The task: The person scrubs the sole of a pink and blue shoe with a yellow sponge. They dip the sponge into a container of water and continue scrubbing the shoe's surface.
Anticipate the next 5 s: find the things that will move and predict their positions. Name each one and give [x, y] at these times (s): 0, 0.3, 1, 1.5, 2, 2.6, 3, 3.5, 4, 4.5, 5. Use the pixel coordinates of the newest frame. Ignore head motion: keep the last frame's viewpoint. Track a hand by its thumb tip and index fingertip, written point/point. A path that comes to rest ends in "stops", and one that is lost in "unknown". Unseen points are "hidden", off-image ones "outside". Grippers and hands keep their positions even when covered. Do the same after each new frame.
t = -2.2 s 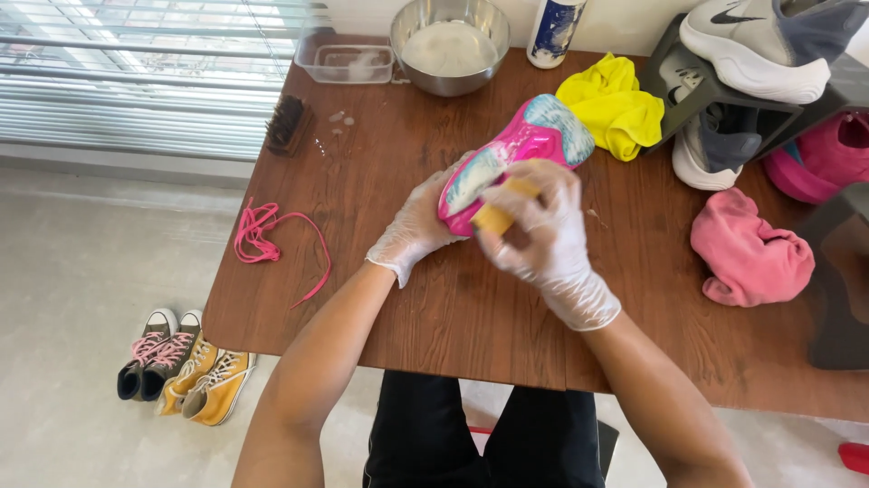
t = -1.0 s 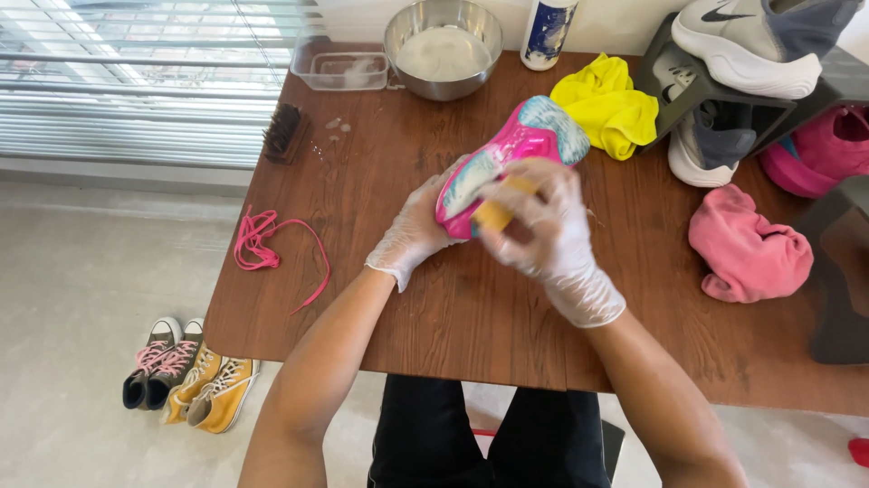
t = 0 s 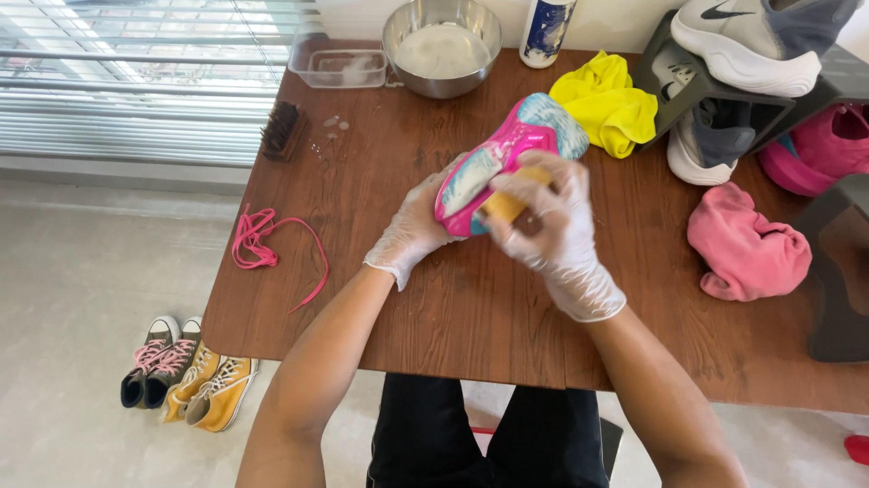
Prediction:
yellow scrubbing sponge block: [515, 195] [540, 178] [499, 201] [514, 196] [531, 189] [534, 180] [537, 176] [534, 177] [532, 182] [536, 180] [520, 187]
left hand: [491, 229]/[474, 175] [506, 234]/[478, 184] [491, 237]/[468, 178] [497, 221]/[469, 169] [504, 234]/[480, 174] [502, 236]/[479, 174] [505, 234]/[485, 173] [505, 233]/[484, 175] [501, 235]/[480, 174] [502, 216]/[478, 158] [494, 235]/[481, 168]
right hand: [487, 217]/[495, 181] [507, 198]/[518, 163] [469, 231]/[474, 202] [486, 233]/[500, 177] [498, 231]/[541, 155] [498, 219]/[543, 164] [501, 211]/[548, 156] [495, 214]/[546, 157] [496, 215]/[540, 157] [497, 212]/[543, 158] [481, 225]/[528, 169]

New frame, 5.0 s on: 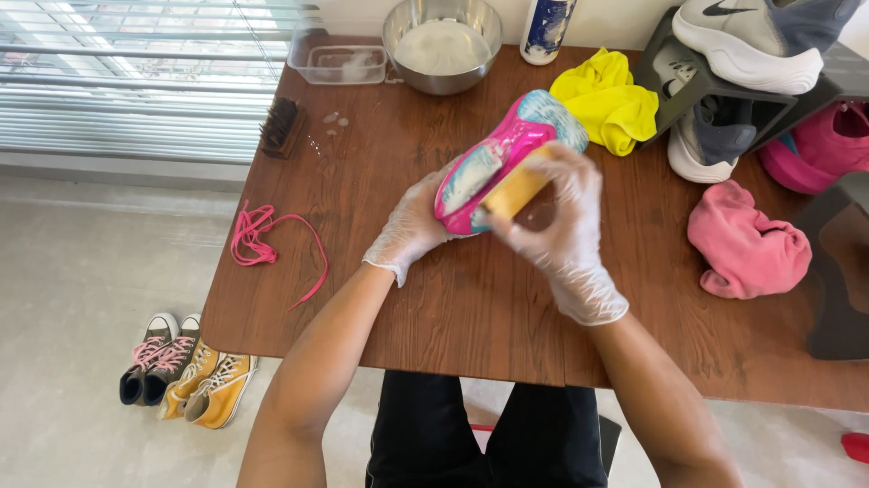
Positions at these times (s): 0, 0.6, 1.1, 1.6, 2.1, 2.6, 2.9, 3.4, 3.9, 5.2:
yellow scrubbing sponge block: [520, 183] [535, 180] [531, 181] [540, 180] [539, 181] [537, 181] [503, 211] [504, 212] [511, 206] [522, 204]
right hand: [481, 221]/[528, 164] [498, 212]/[547, 145] [501, 216]/[532, 153] [504, 205]/[525, 156] [504, 204]/[527, 158] [506, 205]/[526, 156] [475, 245]/[485, 192] [477, 244]/[488, 192] [485, 236]/[497, 186] [493, 237]/[508, 186]

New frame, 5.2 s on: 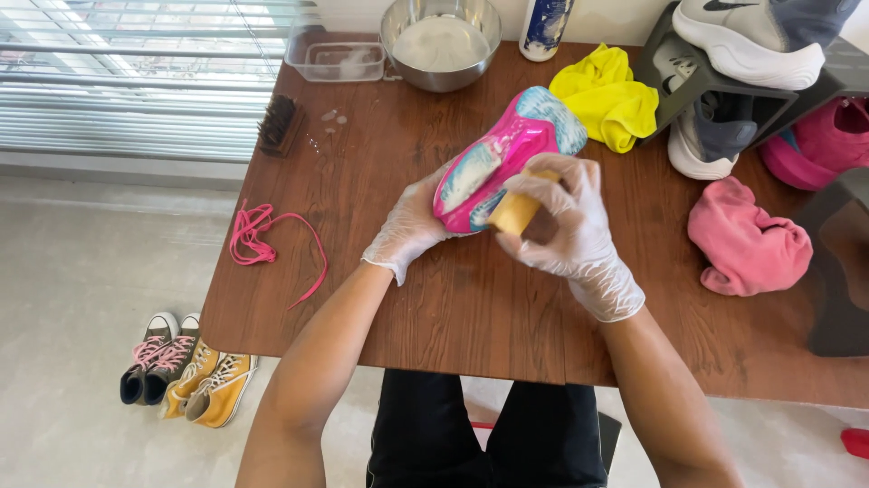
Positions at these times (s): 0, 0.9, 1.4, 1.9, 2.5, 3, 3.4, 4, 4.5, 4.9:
yellow scrubbing sponge block: [523, 202] [520, 206] [501, 214] [492, 218] [527, 192] [513, 195] [526, 185] [500, 199] [494, 204] [515, 191]
right hand: [493, 236]/[508, 184] [491, 232]/[505, 185] [475, 238]/[489, 193] [467, 246]/[474, 201] [488, 216]/[511, 169] [477, 222]/[506, 174] [489, 216]/[525, 164] [465, 239]/[492, 190] [462, 242]/[487, 200] [479, 221]/[509, 188]

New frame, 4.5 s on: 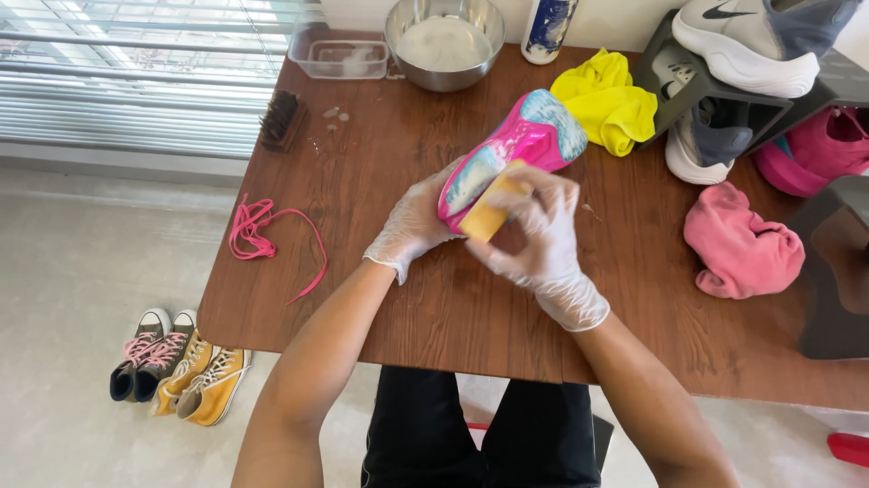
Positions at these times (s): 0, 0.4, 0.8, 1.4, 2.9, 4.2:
yellow scrubbing sponge block: [494, 202] [515, 189] [537, 174] [527, 195] [553, 181] [537, 182]
left hand: [482, 235]/[474, 157] [488, 229]/[481, 156] [496, 221]/[484, 155] [494, 221]/[483, 157] [497, 223]/[483, 160] [486, 235]/[479, 159]
right hand: [462, 240]/[487, 197] [479, 219]/[510, 186] [496, 207]/[535, 175] [486, 224]/[508, 177] [524, 196]/[548, 156] [500, 210]/[525, 162]

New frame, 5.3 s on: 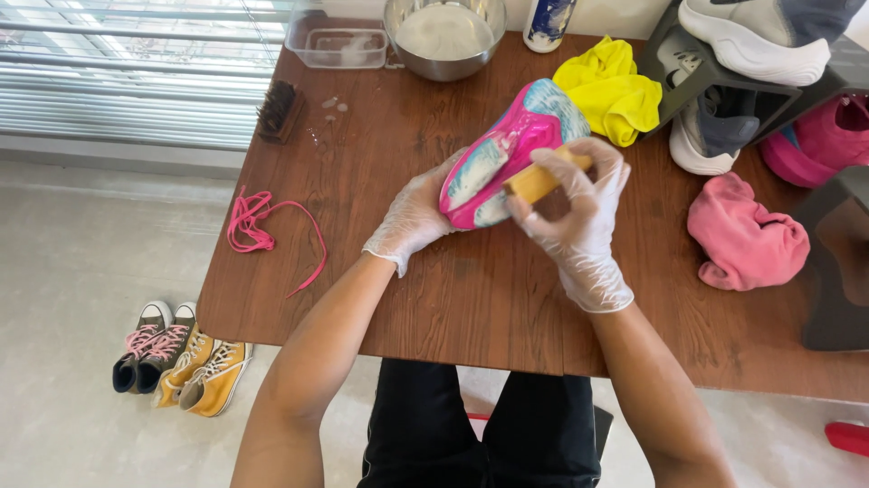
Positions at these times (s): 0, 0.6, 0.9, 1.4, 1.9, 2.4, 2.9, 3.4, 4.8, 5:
yellow scrubbing sponge block: [546, 174] [533, 178] [496, 206] [536, 174] [535, 175] [540, 182] [543, 181] [547, 176] [493, 210] [523, 186]
left hand: [488, 227]/[481, 146] [487, 223]/[481, 146] [482, 219]/[478, 147] [495, 222]/[484, 145] [494, 221]/[484, 148] [494, 216]/[476, 152] [493, 217]/[476, 159] [491, 214]/[473, 163] stops
right hand: [507, 201]/[534, 154] [497, 207]/[519, 161] [462, 242]/[476, 195] [503, 201]/[529, 150] [502, 207]/[528, 149] [504, 206]/[529, 156] [503, 199]/[533, 150] [512, 199]/[545, 150] [454, 254]/[474, 206] [479, 217]/[513, 169]

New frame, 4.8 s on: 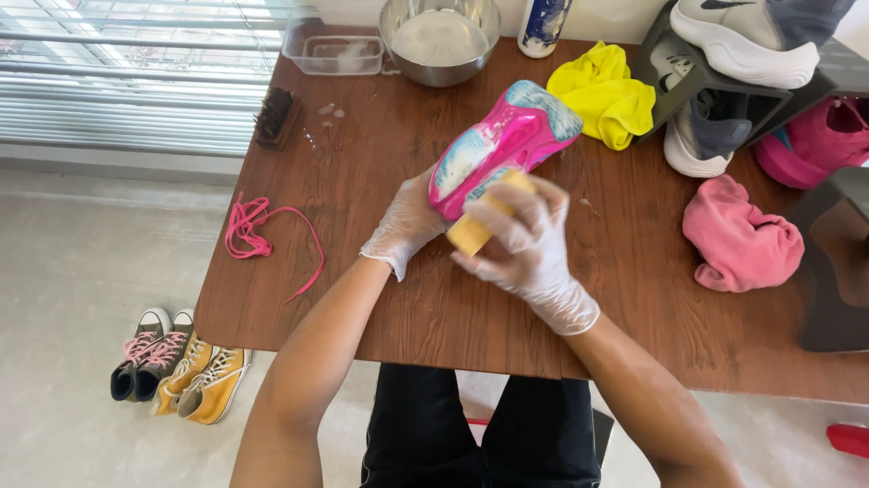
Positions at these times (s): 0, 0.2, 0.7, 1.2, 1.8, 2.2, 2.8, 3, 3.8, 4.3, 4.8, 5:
yellow scrubbing sponge block: [489, 214] [518, 190] [495, 204] [493, 206] [493, 206] [523, 185] [514, 188] [523, 179] [530, 179] [532, 177] [542, 170] [500, 200]
left hand: [486, 208]/[473, 164] [484, 213]/[469, 163] [482, 215]/[474, 156] [477, 226]/[475, 157] [477, 228]/[474, 155] stops
right hand: [451, 257]/[470, 210] [475, 221]/[508, 173] [462, 251]/[475, 199] [460, 256]/[465, 208] [460, 255]/[468, 207] [488, 223]/[504, 174] [478, 230]/[494, 181] [493, 217]/[508, 170] [499, 216]/[518, 165] [500, 211]/[523, 161] [515, 198]/[538, 154] [472, 244]/[479, 201]

